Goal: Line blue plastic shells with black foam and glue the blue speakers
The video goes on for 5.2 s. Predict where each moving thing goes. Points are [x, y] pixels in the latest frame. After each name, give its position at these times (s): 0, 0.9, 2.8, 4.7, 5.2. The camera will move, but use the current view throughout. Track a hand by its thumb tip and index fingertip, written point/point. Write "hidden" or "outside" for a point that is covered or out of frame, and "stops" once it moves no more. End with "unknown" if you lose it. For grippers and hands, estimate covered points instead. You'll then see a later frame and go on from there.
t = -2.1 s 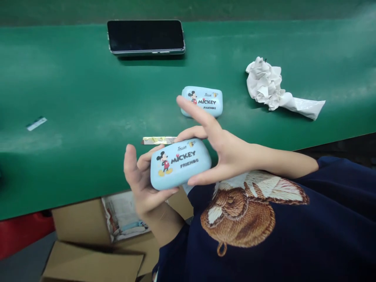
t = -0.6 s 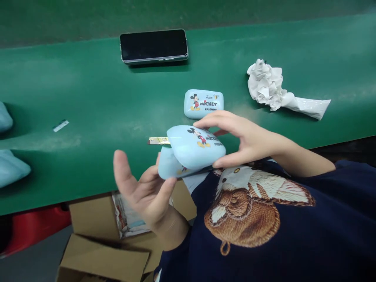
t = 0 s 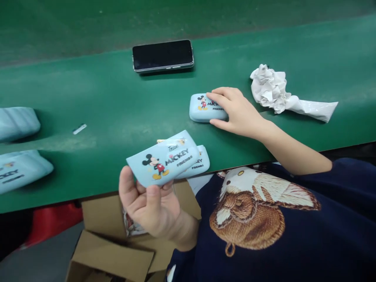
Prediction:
small bunch of blue Mickey shells: [163, 159] [194, 130] [210, 119] hidden hidden
small bunch of blue Mickey shells: [197, 162] [197, 162] [197, 162] [192, 162] [202, 156]
left hand: [157, 182]/[126, 174] [177, 177]/[131, 160] [189, 177]/[162, 147] unknown
right hand: [214, 122]/[206, 96] [207, 151]/[192, 106] [217, 138]/[208, 80] [200, 180]/[190, 148] [217, 151]/[196, 169]

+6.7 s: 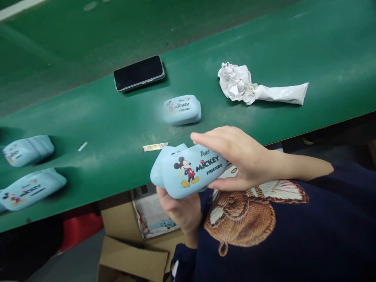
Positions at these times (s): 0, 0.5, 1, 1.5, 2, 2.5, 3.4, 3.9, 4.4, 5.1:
small bunch of blue Mickey shells: [189, 170] [193, 163] [181, 163] [174, 165] [171, 177] [169, 177] [188, 166] [168, 176] [170, 165] [168, 167]
right hand: [209, 182]/[190, 142] [200, 181]/[179, 151] [183, 118]/[172, 83] [182, 161]/[162, 122] [194, 197]/[166, 150] [220, 184]/[208, 125] [205, 187]/[181, 154] [268, 140]/[250, 77] [207, 180]/[192, 125] [182, 190]/[166, 156]

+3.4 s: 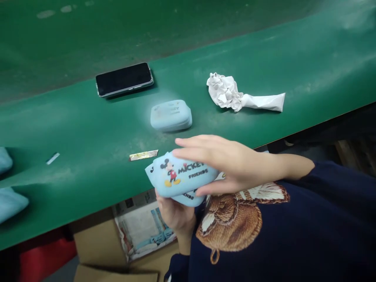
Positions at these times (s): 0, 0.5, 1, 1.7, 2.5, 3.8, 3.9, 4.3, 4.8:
small bunch of blue Mickey shells: [181, 174] [159, 186] [162, 174] [160, 177] [127, 195] hidden hidden hidden hidden
small bunch of blue Mickey shells: hidden hidden hidden hidden hidden [160, 173] [161, 174] [152, 190] [160, 197]
left hand: [154, 197]/[159, 175] [136, 210]/[139, 187] [134, 192]/[148, 171] [148, 198]/[146, 183] [102, 223]/[110, 191] [122, 210]/[120, 204] [122, 209]/[120, 204] [139, 216]/[150, 203] [163, 223]/[167, 221]
right hand: [200, 195]/[174, 162] [257, 146]/[238, 90] [201, 187]/[185, 133] [175, 200]/[157, 165] [180, 183]/[164, 123] [170, 170]/[145, 149] [175, 181]/[150, 161] [175, 203]/[140, 171] [177, 207]/[152, 189]

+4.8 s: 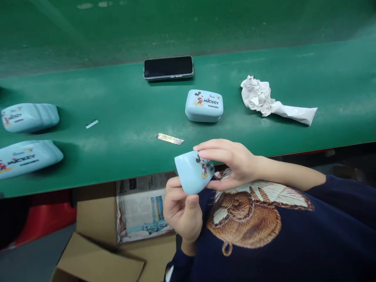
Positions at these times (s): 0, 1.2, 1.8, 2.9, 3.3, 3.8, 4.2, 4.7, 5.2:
stack of blue Mickey shells: [204, 106] [204, 106] [204, 106] [204, 106] [204, 106] [204, 106] [202, 113] [168, 133] [21, 232]
small bunch of blue Mickey shells: [194, 172] [201, 161] [193, 162] [189, 155] [201, 103] hidden hidden hidden hidden
left hand: [194, 196]/[194, 197] [155, 177]/[165, 162] [165, 182]/[181, 161] [167, 161]/[178, 144] [188, 123]/[189, 115] [178, 114]/[170, 110] [199, 108]/[182, 107] [153, 136]/[159, 123] outside/[13, 226]
right hand: [205, 186]/[195, 160] [222, 177]/[224, 118] [198, 185]/[185, 151] [201, 178]/[189, 146] [205, 130]/[193, 93] [215, 95]/[209, 79] [205, 108]/[208, 97] [174, 141]/[181, 100] [148, 177]/[120, 152]

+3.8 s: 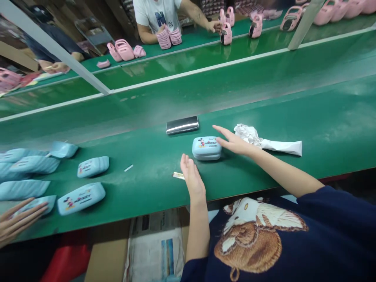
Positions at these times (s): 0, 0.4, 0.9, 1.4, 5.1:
stack of blue Mickey shells: [207, 148] [208, 154] [188, 171] [96, 247] hidden
left hand: [189, 158]/[184, 154] [204, 153]/[192, 151] [172, 178]/[176, 166] outside/[77, 254] outside
right hand: [214, 142]/[210, 130] [209, 150]/[211, 140] [186, 181]/[191, 149] [167, 212]/[152, 192] [212, 230]/[199, 222]

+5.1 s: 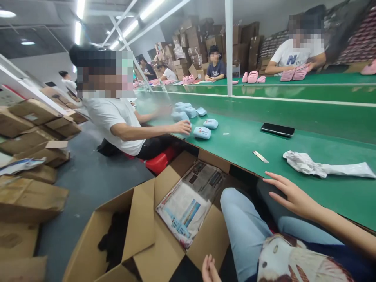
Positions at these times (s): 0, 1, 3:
printed plastic bag: [190, 202] [190, 202] [192, 189]
left hand: [208, 258]/[207, 256] [243, 253]/[234, 249] [207, 221]/[204, 219]
right hand: [270, 193]/[261, 182] [231, 180]/[226, 176] [236, 166]/[233, 152]

